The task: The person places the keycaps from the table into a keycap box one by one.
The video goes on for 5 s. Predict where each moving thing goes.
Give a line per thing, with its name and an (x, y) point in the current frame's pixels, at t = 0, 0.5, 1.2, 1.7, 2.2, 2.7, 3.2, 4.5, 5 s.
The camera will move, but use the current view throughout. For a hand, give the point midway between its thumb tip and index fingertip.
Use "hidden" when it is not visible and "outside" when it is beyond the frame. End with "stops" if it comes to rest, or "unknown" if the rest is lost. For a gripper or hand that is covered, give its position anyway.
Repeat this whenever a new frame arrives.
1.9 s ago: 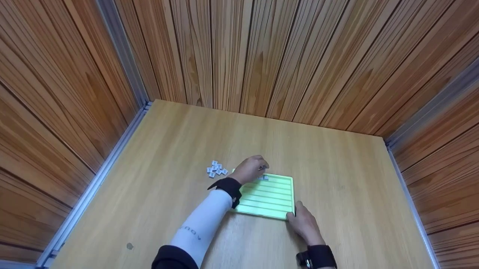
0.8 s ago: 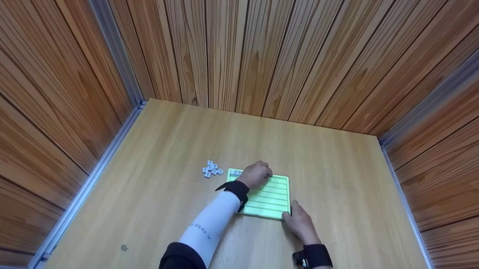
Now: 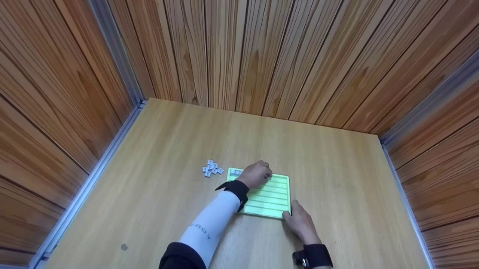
left hand: (272, 178) (273, 178) (272, 177) (266, 175) (251, 167) (224, 160) (216, 161) stops

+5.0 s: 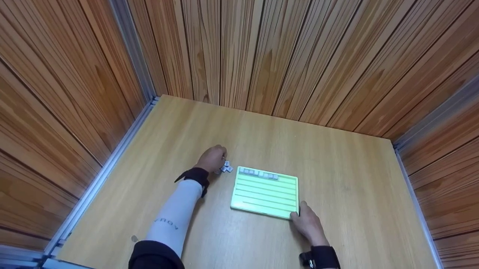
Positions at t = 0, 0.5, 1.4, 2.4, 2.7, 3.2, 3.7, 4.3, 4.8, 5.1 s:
small white keycap: hidden (229, 157) (231, 158) (238, 158) (240, 157) (245, 157) (256, 161) (273, 169) hidden hidden
left hand: (227, 160) (234, 158) (237, 160) (246, 159) (246, 158) (251, 158) (263, 164) (279, 170) (285, 175) (287, 178)

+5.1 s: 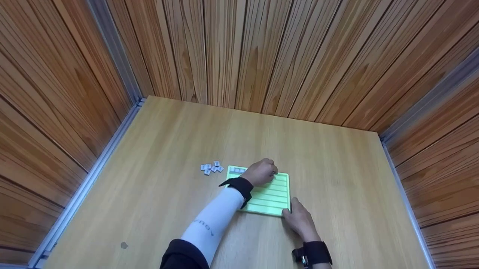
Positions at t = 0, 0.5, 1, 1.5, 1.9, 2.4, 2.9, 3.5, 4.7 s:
left hand: (278, 175) (277, 177) (277, 176) (276, 176) (274, 174) (262, 167) (241, 162) (226, 162) (222, 164)

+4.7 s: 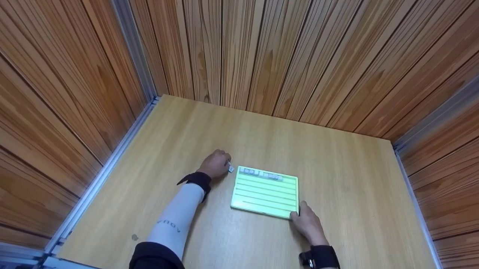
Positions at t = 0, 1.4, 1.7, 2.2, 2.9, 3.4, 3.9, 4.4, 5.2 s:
small white keycap: (228, 163) (230, 160) (230, 160) (231, 158) (234, 159) (236, 160) (247, 162) (266, 167) (285, 176)
left hand: (232, 164) (237, 162) (237, 162) (239, 160) (239, 160) (242, 161) (255, 164) (272, 169) (291, 179)

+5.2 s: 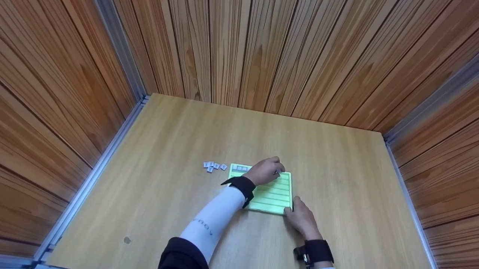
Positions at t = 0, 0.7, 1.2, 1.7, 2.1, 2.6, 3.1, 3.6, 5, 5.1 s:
left hand: (285, 174) (287, 176) (285, 176) (284, 176) (283, 177) (283, 175) (263, 161) (238, 159) (213, 168) (211, 169)

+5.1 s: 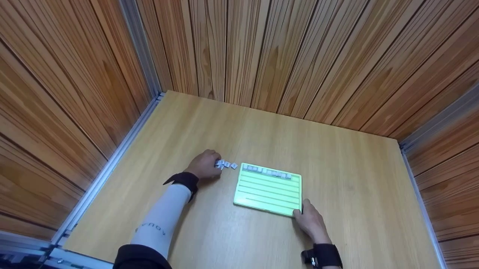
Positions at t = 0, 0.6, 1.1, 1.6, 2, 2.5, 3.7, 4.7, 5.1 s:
small white keycap: (217, 163) (218, 162) (221, 160) (225, 158) (228, 158) (240, 158) (283, 167) (296, 177) (295, 177)
left hand: (222, 167) (221, 166) (223, 160) (231, 160) (233, 161) (246, 160) (289, 170) (300, 178) (299, 179)

